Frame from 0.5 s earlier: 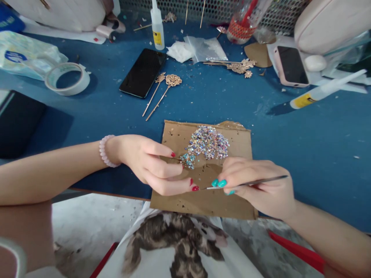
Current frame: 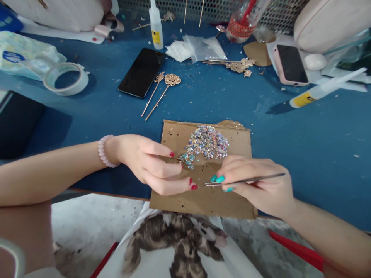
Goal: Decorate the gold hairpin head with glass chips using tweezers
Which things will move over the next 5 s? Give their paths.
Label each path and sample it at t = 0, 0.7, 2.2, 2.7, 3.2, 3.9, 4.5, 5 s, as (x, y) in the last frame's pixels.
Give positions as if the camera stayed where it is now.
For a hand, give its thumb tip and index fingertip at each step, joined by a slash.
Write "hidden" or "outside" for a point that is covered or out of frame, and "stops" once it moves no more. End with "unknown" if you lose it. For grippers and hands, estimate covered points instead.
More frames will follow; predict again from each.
metal tweezers: (245, 180) (243, 182) (244, 182) (233, 204) (230, 222) (243, 207) (233, 190) (234, 194)
left hand: (175, 180)/(182, 180) (174, 180)/(182, 182) (176, 175)/(186, 180) (190, 187)/(196, 179) (189, 181)/(183, 187) (186, 190)/(178, 187) (180, 173)/(179, 182) (189, 176)/(191, 183)
right hand: (222, 184)/(219, 187) (220, 183)/(218, 188) (218, 185)/(219, 188) (223, 194)/(217, 196) (218, 205)/(208, 206) (230, 194)/(219, 195) (226, 179)/(219, 184) (223, 190)/(211, 196)

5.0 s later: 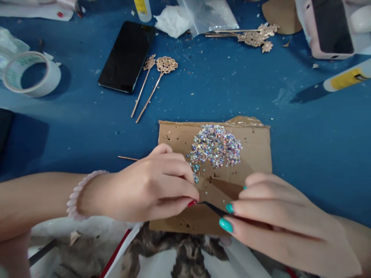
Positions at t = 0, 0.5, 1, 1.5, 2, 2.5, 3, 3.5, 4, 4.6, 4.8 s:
metal tweezers: (255, 226) (247, 230) (245, 235) (244, 233) (244, 232) (244, 232) (244, 233) (243, 237) (235, 240) (236, 237) (244, 238)
left hand: (193, 194)/(196, 201) (190, 194)/(193, 204) (190, 197)/(191, 205) (186, 194)/(190, 204) (187, 193)/(188, 204) (182, 192)/(182, 201) (184, 191)/(189, 200) (189, 202)/(183, 212) (184, 209)/(173, 225) (181, 213)/(169, 220) (178, 221)/(159, 218)
right hand: (238, 219)/(222, 223) (240, 230)/(220, 233) (228, 233)/(216, 236) (242, 235)/(219, 233) (239, 238)/(217, 234) (243, 234)/(217, 231) (244, 236)/(221, 237) (214, 244)/(207, 220) (238, 246)/(214, 241) (225, 243)/(223, 234) (222, 237)/(219, 215)

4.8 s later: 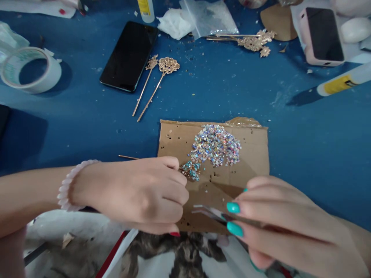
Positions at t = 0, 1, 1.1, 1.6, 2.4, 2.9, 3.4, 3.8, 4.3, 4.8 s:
metal tweezers: (243, 236) (277, 190) (277, 196) (276, 190) (275, 178) (277, 172) (283, 172) (263, 156) (264, 156) (258, 156)
left hand: (179, 219)/(160, 216) (175, 172)/(173, 179) (174, 174)/(172, 180) (173, 172)/(172, 179) (169, 169)/(173, 180) (160, 173)/(174, 184) (158, 176)/(169, 188) (167, 181)/(154, 188) (167, 187)/(152, 189) (170, 183)/(154, 187)
right hand: (222, 235)/(218, 213) (260, 180)/(256, 190) (260, 184)/(254, 191) (259, 179)/(251, 178) (249, 177)/(257, 175) (239, 169)/(248, 169) (238, 167)/(243, 166) (226, 161)/(234, 155) (225, 158)/(231, 155) (221, 157)/(228, 153)

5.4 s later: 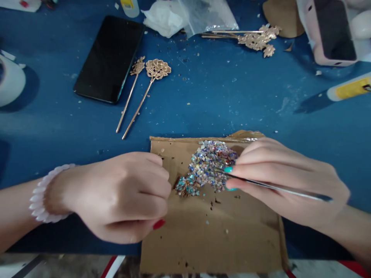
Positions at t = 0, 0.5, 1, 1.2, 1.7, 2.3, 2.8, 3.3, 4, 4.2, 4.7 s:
metal tweezers: (271, 186) (275, 184) (271, 178) (271, 179) (277, 179) (268, 177) (271, 180) (267, 238) (257, 241) (257, 248) (253, 246)
small turquoise glass chip: hidden hidden hidden hidden hidden hidden hidden hidden (204, 221) (200, 214) (199, 212)
right hand: (225, 180)/(234, 179) (223, 177)/(234, 177) (222, 169)/(232, 175) (222, 171)/(233, 177) (223, 171)/(235, 176) (219, 172)/(231, 177) (220, 175)/(232, 178) (225, 211)/(231, 213) (224, 222)/(227, 221) (221, 227)/(227, 227) (224, 228)/(227, 227)

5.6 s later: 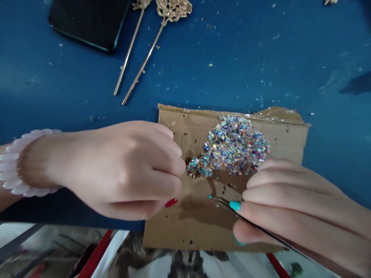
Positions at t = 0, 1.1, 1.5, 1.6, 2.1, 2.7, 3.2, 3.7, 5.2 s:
metal tweezers: (275, 237) (272, 235) (271, 234) (271, 234) (269, 233) (266, 232) (267, 232) (264, 232) (269, 227)
gold hairpin with turquoise chips: (197, 167) (197, 167) (197, 167) (197, 167) (197, 167) (203, 166) (205, 175) (205, 179) (204, 171)
small turquoise glass chip: (210, 197) (208, 196) (208, 195) (208, 195) (205, 194) (205, 195) (206, 194) (203, 192) hidden
left hand: (172, 190)/(167, 197) (173, 190)/(166, 197) (172, 189)/(156, 202) (173, 188)/(157, 200) (175, 187)/(157, 201) (184, 163)/(194, 177) (182, 168)/(209, 170) (187, 168)/(205, 175) (186, 171)/(201, 173)
right hand: (244, 214)/(243, 216) (234, 213)/(237, 212) (240, 214)/(239, 212) (239, 213)/(239, 212) (237, 210)/(240, 212) (239, 220)/(245, 215) (222, 204)/(235, 217) (233, 204)/(243, 213) (234, 220)/(230, 204)

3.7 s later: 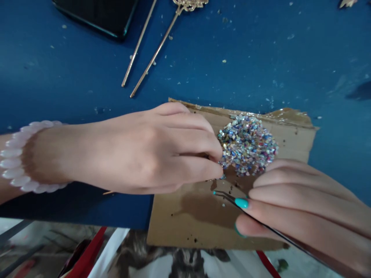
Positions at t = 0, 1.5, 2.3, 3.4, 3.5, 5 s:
metal tweezers: (281, 235) (279, 228) (279, 227) (349, 249) (343, 238) (343, 199)
gold hairpin with turquoise chips: (216, 178) (215, 171) (215, 179) (187, 165) (184, 163) (171, 182)
right hand: (248, 206)/(254, 214) (241, 220)/(239, 204) (237, 216)/(251, 206) (256, 221)/(271, 223) (255, 217)/(271, 221) (264, 189)/(277, 193)

